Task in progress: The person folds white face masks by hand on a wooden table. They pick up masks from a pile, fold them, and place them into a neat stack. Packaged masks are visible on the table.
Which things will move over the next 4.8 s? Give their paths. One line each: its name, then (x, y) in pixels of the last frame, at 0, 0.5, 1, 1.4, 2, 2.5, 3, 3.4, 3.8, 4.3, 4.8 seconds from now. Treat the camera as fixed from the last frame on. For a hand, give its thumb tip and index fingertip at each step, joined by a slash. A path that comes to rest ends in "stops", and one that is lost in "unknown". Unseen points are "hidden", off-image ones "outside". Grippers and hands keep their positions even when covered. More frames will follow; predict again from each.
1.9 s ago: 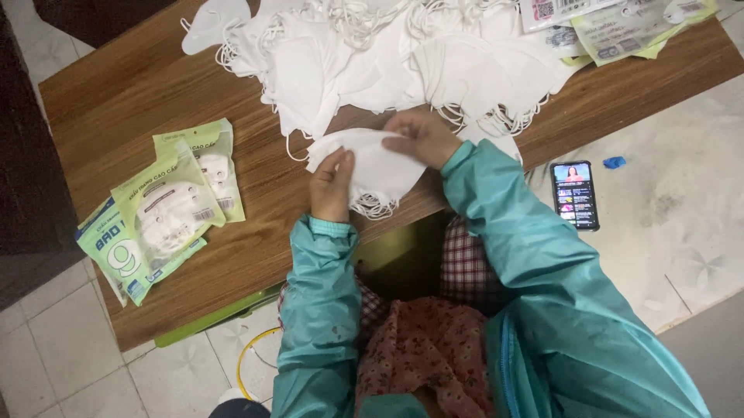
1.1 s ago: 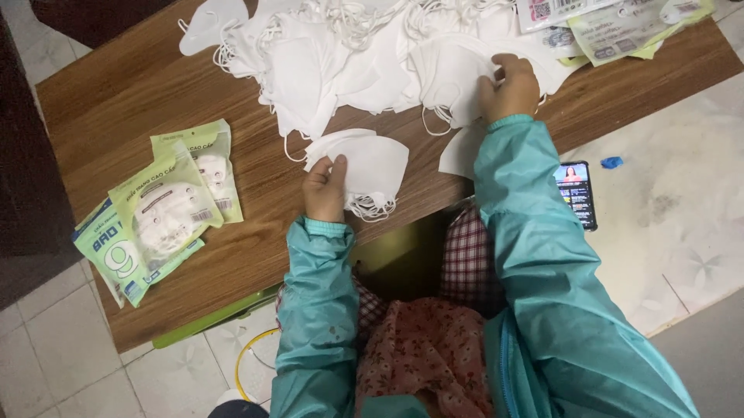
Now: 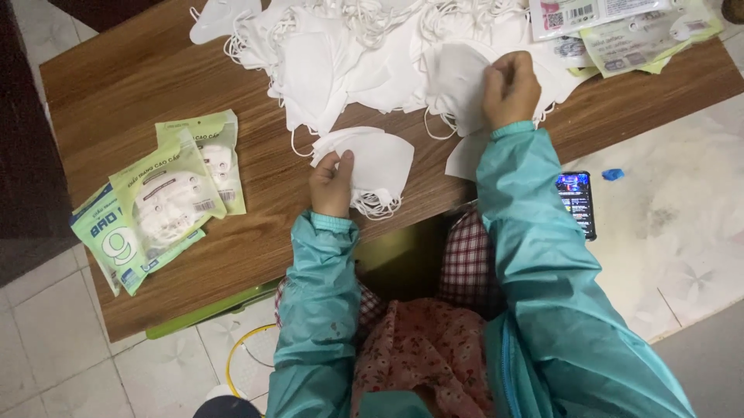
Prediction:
white face mask: (460, 86) (391, 157) hidden hidden hidden hidden hidden hidden hidden hidden hidden
white face mask: hidden hidden (456, 81) (456, 88) (456, 88) (434, 95) (379, 157) hidden hidden hidden hidden
white face mask: hidden hidden hidden hidden hidden hidden (452, 84) (454, 85) (456, 74) (365, 157) hidden
left hand: (349, 152)/(354, 163) (355, 150)/(360, 153) (348, 155)/(356, 165) (346, 155)/(352, 158) (333, 150)/(344, 147) (330, 149)/(342, 150) (344, 149)/(350, 145) (336, 150)/(344, 142) (333, 148)/(339, 140) (343, 150)/(341, 139) (340, 157)/(345, 143)
right hand: (494, 68)/(498, 70) (402, 131)/(402, 125) (465, 87)/(470, 72) (485, 96)/(494, 71) (485, 103)/(486, 91) (447, 97)/(456, 88) (385, 140)/(387, 135) (466, 99)/(489, 62) (484, 67)/(488, 66) (380, 140)/(381, 135) (472, 91)/(495, 60)

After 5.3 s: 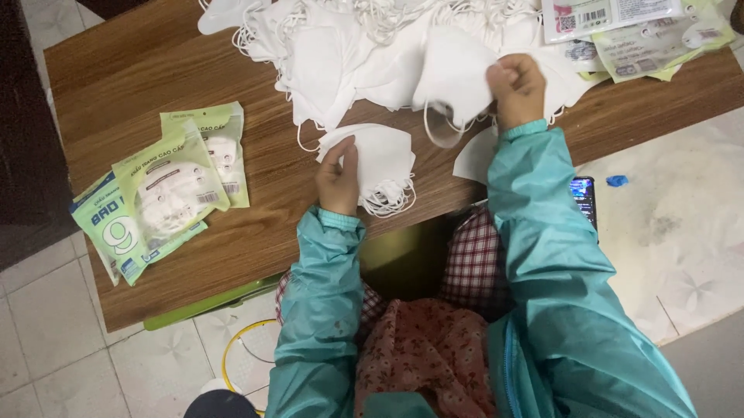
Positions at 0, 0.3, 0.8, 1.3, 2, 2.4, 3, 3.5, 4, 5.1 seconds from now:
stack of white face masks: (373, 164) (377, 165) (377, 166) (374, 165) (378, 167) (377, 164) (378, 167) (317, 145) (323, 144) (375, 156)
white face mask: (456, 75) (388, 162) hidden hidden hidden hidden hidden hidden hidden hidden
white face mask: hidden (470, 76) (469, 76) (423, 105) hidden hidden hidden hidden hidden hidden
white face mask: (472, 159) (472, 159) (472, 159) (472, 159) (472, 159) (504, 172) (380, 178) hidden hidden hidden
left hand: (353, 149)/(353, 138) (356, 147)/(358, 141) (357, 150)/(362, 148) (354, 148)/(359, 140) (349, 145)/(353, 145) (341, 144)/(340, 133) (349, 144)/(364, 139) (275, 143)/(283, 139) (280, 149)/(285, 135) (341, 146)/(344, 137)
right hand: (490, 67)/(496, 69) (401, 139)/(402, 131) (470, 83)/(495, 57) (453, 79)/(451, 82) (482, 148)/(478, 120) (479, 153)/(480, 144) (388, 143)/(388, 126) (370, 176)/(374, 130) (448, 137)/(455, 83) (400, 122)/(401, 113)

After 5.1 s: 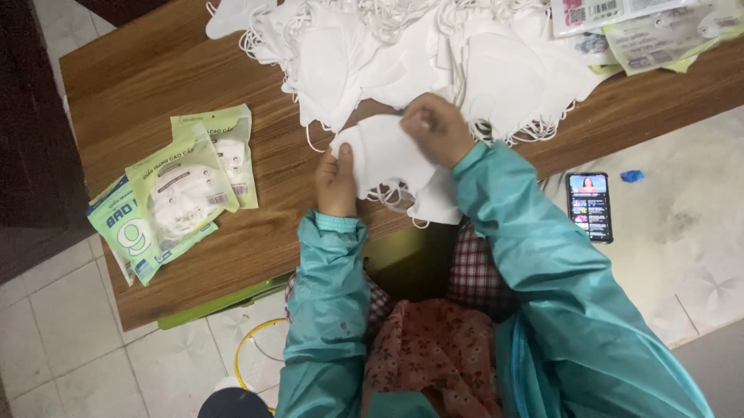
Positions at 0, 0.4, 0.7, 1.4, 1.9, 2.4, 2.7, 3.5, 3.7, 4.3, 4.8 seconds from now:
stack of white face masks: (378, 154) (374, 159) (365, 157) (314, 142) (312, 135) (349, 137) (345, 148) (303, 141) (325, 129) (366, 147) (357, 144)
white face mask: (437, 200) (437, 200) (437, 200) (437, 200) (437, 200) (437, 200) (437, 200) (387, 133) (381, 144) (376, 130) hidden
left hand: (344, 145)/(347, 136) (344, 147)/(347, 141) (329, 141)/(334, 134) (275, 147)/(275, 139) (278, 126)/(278, 119) (319, 119)/(327, 112) (313, 144)/(283, 119) (308, 155)/(300, 131) (366, 174)/(331, 122) (363, 134)/(368, 133) (351, 135)/(342, 120)
right hand: (403, 120)/(403, 111) (390, 127)/(387, 119) (436, 97)/(432, 94) (386, 144)/(390, 111) (414, 81)/(411, 76) (380, 111)/(379, 104) (382, 133)/(381, 90) (400, 127)/(408, 119) (394, 128)/(397, 119) (400, 97)/(403, 54) (376, 111)/(378, 107)

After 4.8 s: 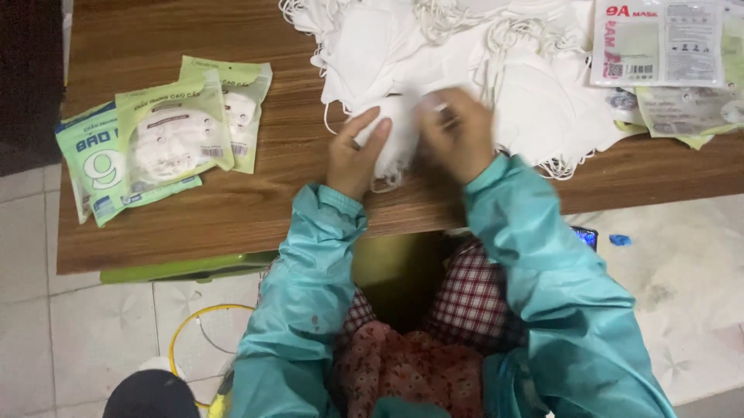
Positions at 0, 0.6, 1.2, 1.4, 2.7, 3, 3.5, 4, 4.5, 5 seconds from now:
stack of white face masks: (389, 137) (407, 150) (407, 156) (411, 164) (418, 153) (423, 165) (412, 157) (408, 155) (414, 166) (413, 158)
white face mask: hidden (520, 124) (443, 153) (427, 164) hidden hidden hidden hidden hidden hidden
white face mask: hidden hidden hidden hidden hidden hidden (520, 123) (494, 125) (428, 165) hidden
left hand: (387, 125)/(379, 109) (390, 126)/(395, 125) (391, 136)/(393, 145) (399, 134)/(404, 144) (402, 134)/(405, 135) (409, 138)/(412, 142) (394, 135)/(401, 138) (390, 132)/(397, 137) (405, 140)/(409, 143) (397, 136)/(402, 135)
right hand: (422, 107)/(425, 103) (528, 128)/(543, 106) (450, 131)/(452, 116) (431, 138)/(432, 126) (426, 145)/(433, 135) (425, 157)/(430, 145) (531, 120)/(550, 105) (516, 98)/(530, 92) (427, 141)/(431, 134) (522, 131)/(547, 107)

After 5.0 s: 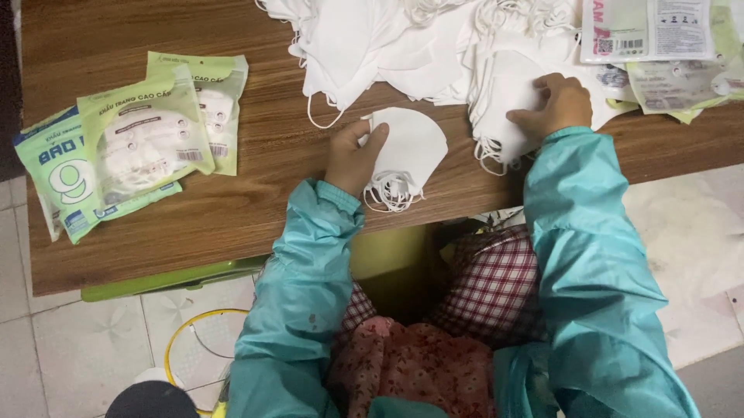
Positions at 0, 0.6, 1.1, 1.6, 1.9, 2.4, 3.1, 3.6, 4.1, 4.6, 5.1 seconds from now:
white face mask: (511, 104) (441, 133) (414, 144) hidden hidden hidden hidden hidden hidden hidden hidden
white face mask: hidden hidden hidden hidden hidden hidden hidden (512, 92) (446, 115) (409, 145) hidden
left hand: (385, 127)/(390, 126) (379, 125)/(382, 126) (374, 113)/(389, 122) (379, 123)/(392, 130) (356, 121)/(366, 133) (340, 116)/(353, 125) (374, 120)/(378, 118) (373, 132)/(380, 108) (385, 116)/(382, 112) (382, 122)/(385, 119) (381, 122)/(385, 120)
right hand: (511, 113)/(537, 87) (442, 115)/(446, 101) (408, 130)/(408, 107) (405, 132)/(401, 104) (419, 141)/(423, 108) (440, 131)/(438, 118) (508, 80)/(516, 66) (516, 105)/(557, 64) (473, 98)/(477, 92) (502, 103)/(526, 74) (508, 106)/(534, 78)

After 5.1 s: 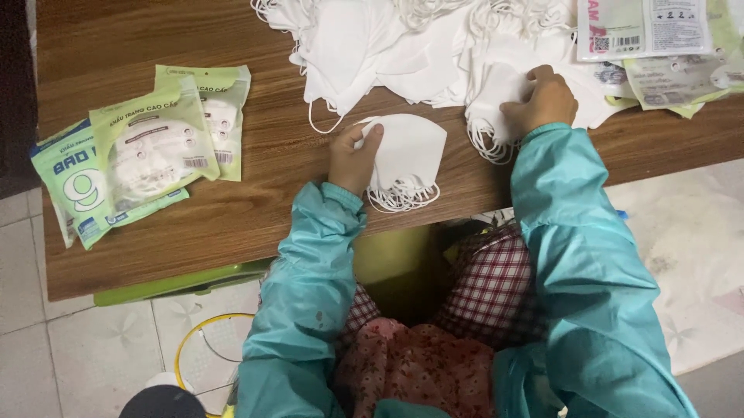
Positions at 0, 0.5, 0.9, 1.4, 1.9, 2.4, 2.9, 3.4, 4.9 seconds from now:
stack of white face masks: (402, 153) (400, 153) (407, 161) (406, 156) (412, 146) (425, 147) (389, 154) (381, 144) (409, 170)
white face mask: (498, 98) (501, 82) (412, 142) (406, 150) hidden hidden hidden hidden hidden
left hand: (379, 126)/(383, 124) (375, 126)/(380, 139) (387, 126)/(393, 127) (388, 124)/(394, 125) (383, 121)/(391, 120) (392, 124)/(387, 111) (386, 130)/(387, 115) (354, 130)/(360, 127) (382, 148)/(388, 136)
right hand: (506, 107)/(531, 79) (494, 88)/(508, 47) (423, 133)/(411, 108) (417, 134)/(407, 111) (508, 112)/(536, 82) (552, 75)/(557, 72) (397, 124)/(402, 120) (492, 104)/(539, 63) (406, 128)/(414, 125)

